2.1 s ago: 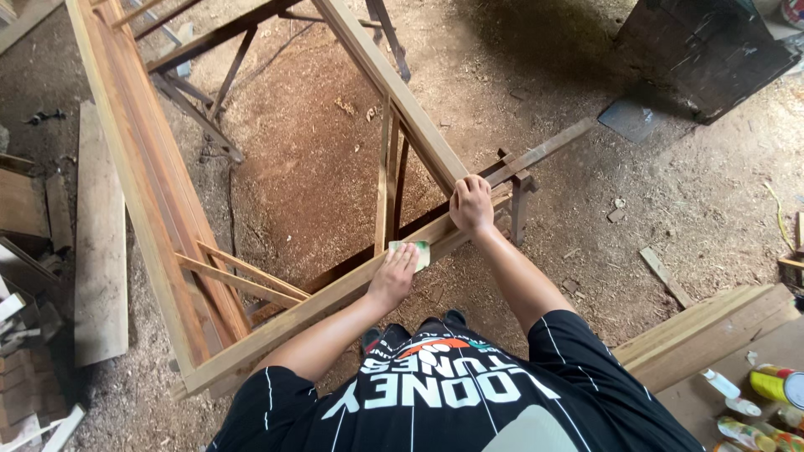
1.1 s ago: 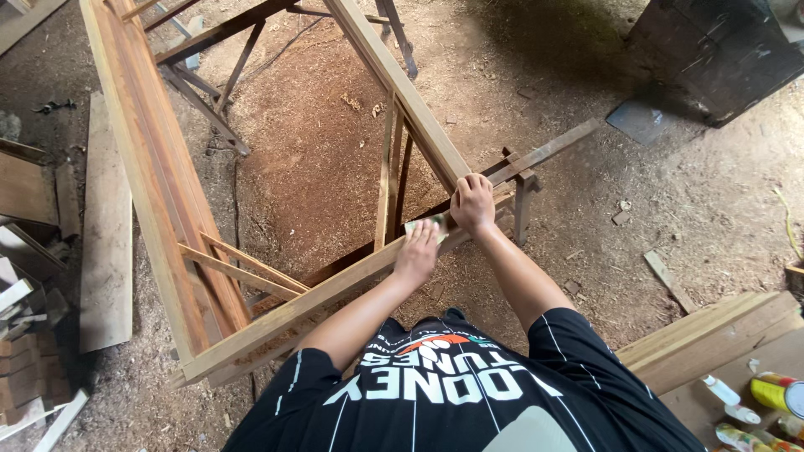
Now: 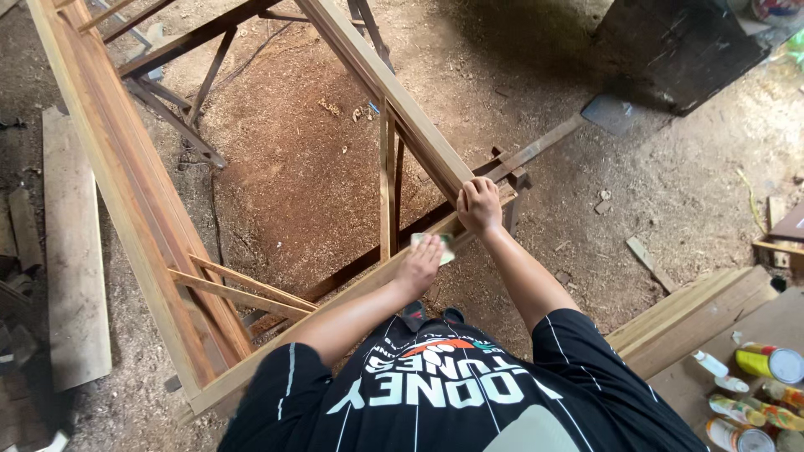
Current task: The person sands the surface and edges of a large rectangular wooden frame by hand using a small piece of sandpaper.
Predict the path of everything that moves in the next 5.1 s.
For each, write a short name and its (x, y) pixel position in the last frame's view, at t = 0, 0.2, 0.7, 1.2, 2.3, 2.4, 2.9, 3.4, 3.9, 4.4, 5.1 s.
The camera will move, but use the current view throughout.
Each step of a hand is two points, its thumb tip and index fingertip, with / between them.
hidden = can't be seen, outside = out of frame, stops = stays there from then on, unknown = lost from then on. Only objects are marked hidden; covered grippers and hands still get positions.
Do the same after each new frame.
small piece of sandpaper: (437, 246) (443, 229) (446, 236) (461, 228) (480, 198) (483, 196) (479, 212) (474, 182) (466, 174) (468, 168) (470, 168)
left hand: (432, 261)/(439, 241) (448, 242)/(451, 223) (441, 251)/(449, 230) (456, 241)/(462, 222) (495, 212)/(485, 197) (493, 208)/(487, 193) (475, 225)/(472, 205) (454, 209)/(448, 204) stops
right hand: (461, 192)/(465, 190) (467, 190)/(468, 190) (555, 268)/(551, 275) (549, 220)/(547, 200) (508, 217)/(498, 177) (506, 216)/(502, 175) (500, 223)/(487, 214) (480, 207)/(469, 194) (476, 193)/(467, 182) (474, 187)/(466, 175) (489, 184)/(468, 175)

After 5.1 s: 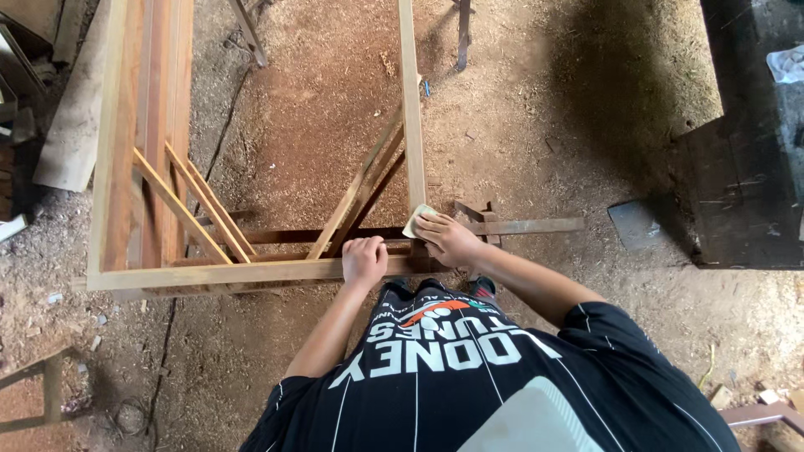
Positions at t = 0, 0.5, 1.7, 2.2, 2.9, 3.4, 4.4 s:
small piece of sandpaper: (421, 221) (416, 215) (419, 163) (413, 153) (422, 184) (418, 180) (420, 168)
left hand: (382, 243)/(382, 242) (407, 239)/(398, 228) (407, 231)/(394, 224) (417, 230)/(396, 227) (419, 232)/(400, 221) (431, 219)/(396, 206) (427, 218)/(411, 221)
right hand: (428, 246)/(415, 227) (432, 236)/(406, 228) (445, 181)/(410, 176) (424, 179)/(402, 160) (437, 218)/(417, 197) (440, 196)/(413, 191) (448, 172)/(422, 180)

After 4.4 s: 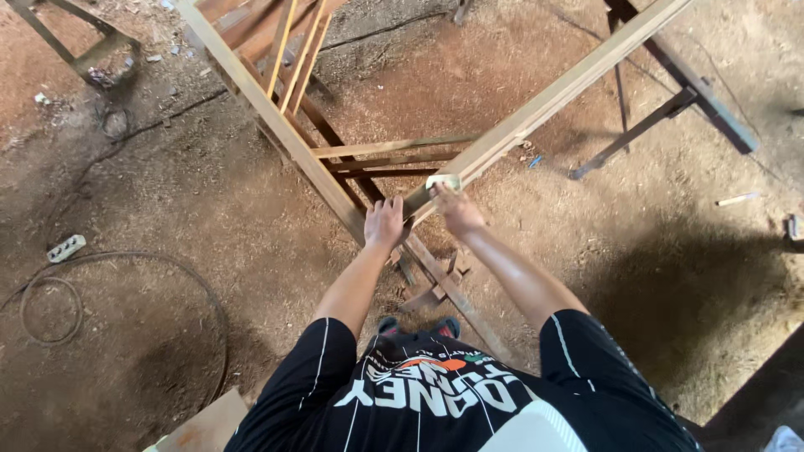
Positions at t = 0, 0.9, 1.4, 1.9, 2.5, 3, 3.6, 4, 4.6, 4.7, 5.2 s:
small piece of sandpaper: (443, 183) (457, 178) (480, 157) (449, 165) (468, 158) (477, 142) (472, 143) (470, 148) (488, 134) (479, 140) (454, 175)
left hand: (407, 218)/(396, 208) (415, 217)/(396, 207) (425, 216)/(394, 208) (419, 214)/(394, 207) (419, 215)/(395, 204) (411, 198)/(393, 197) (400, 186)/(392, 189) stops
right hand: (457, 207)/(436, 192) (466, 178)/(451, 174) (494, 184)/(466, 164) (465, 179)/(439, 174) (473, 176)/(453, 162) (487, 159)/(462, 153) (482, 151)/(460, 152) (485, 167)/(464, 164) (495, 149)/(476, 146) (491, 148)/(476, 157) (484, 173)/(458, 181)

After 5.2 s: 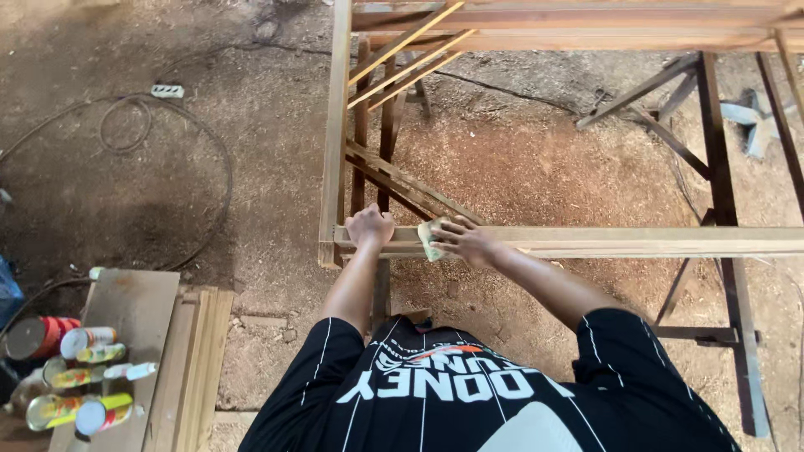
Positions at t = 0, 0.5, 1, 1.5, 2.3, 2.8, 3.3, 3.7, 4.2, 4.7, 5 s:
small piece of sandpaper: (435, 239) (415, 240) (440, 237) (455, 236) (447, 233) (455, 229) (463, 229) (459, 227) (466, 226) (500, 228) (535, 224)
left hand: (385, 214)/(376, 214) (387, 215)/(379, 218) (387, 218)/(380, 223) (382, 218)/(378, 224) (383, 216)/(379, 224) (387, 212)/(382, 223) (382, 216)/(381, 223) (382, 215)/(380, 223) (381, 210)/(377, 219) (486, 201)/(485, 198) (517, 203)/(513, 201)
right hand: (460, 255)/(434, 246) (424, 256)/(407, 241) (444, 250)/(428, 242) (453, 247)/(443, 242) (451, 247)/(440, 239) (455, 247)/(443, 238) (461, 247)/(449, 239) (460, 241)/(448, 231) (460, 234)/(452, 227) (488, 246)/(476, 236) (524, 243)/(514, 233)

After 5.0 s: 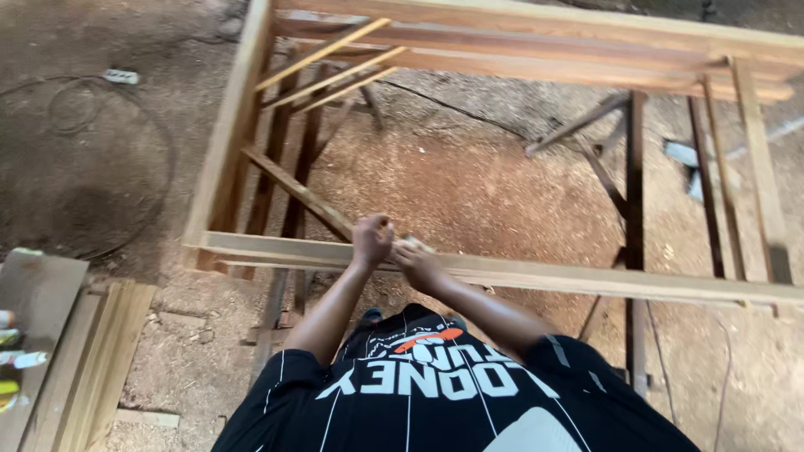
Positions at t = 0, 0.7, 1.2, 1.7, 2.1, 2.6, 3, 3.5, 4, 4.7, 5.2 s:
small piece of sandpaper: (411, 247) (454, 255) (486, 259) (500, 260) (488, 255) (514, 263) (519, 256) (542, 253) (574, 273) (572, 275) (596, 273)
left hand: (390, 224)/(388, 222) (400, 224)/(387, 233) (407, 224)/(404, 231) (459, 233)/(454, 238) (458, 232)/(452, 235) (461, 235)/(453, 240) (466, 238)/(458, 243) (474, 244)/(458, 245) stops
right hand: (397, 265)/(390, 254) (450, 272)/(439, 264) (479, 280)/(467, 267) (497, 278)/(482, 267) (487, 274)/(477, 260) (507, 277)/(497, 266) (508, 269)/(498, 259) (527, 265)/(519, 251) (565, 285)/(560, 273) (563, 292)/(561, 273) (585, 283)/(587, 265)

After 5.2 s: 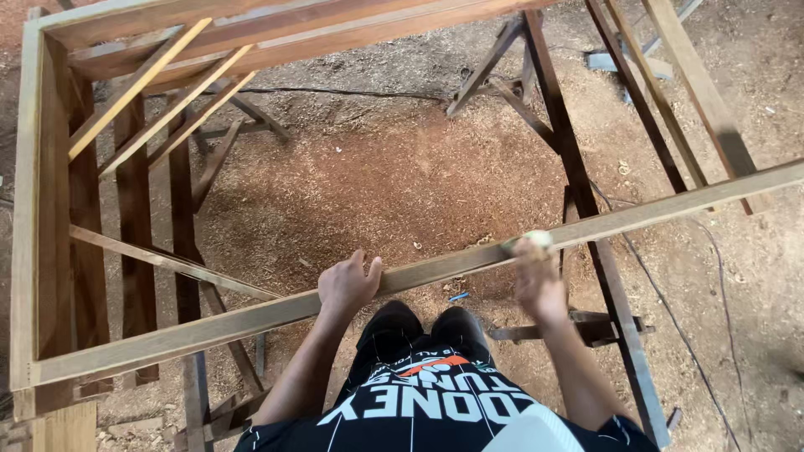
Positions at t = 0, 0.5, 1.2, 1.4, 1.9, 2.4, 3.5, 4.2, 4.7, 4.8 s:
small piece of sandpaper: (531, 242) (527, 237) (576, 229) (618, 211) (651, 210) (688, 199) (675, 202) (681, 203) (693, 188) (695, 195)
left hand: (375, 260)/(360, 259) (374, 261)/(363, 268) (390, 257)/(377, 258) (443, 251)/(432, 244) (484, 237)/(467, 244) (483, 235)/(464, 247) (483, 237)/(467, 245) (587, 191)/(573, 189) (587, 192)/(574, 193) (583, 192)/(573, 196)
right hand: (523, 257)/(519, 236) (514, 257)/(512, 241) (565, 247)/(557, 234) (596, 216)/(595, 203) (633, 220)/(626, 206) (668, 213)/(664, 205) (648, 208)/(645, 194) (670, 215)/(658, 204) (689, 209)/(685, 194) (694, 215)/(677, 208)

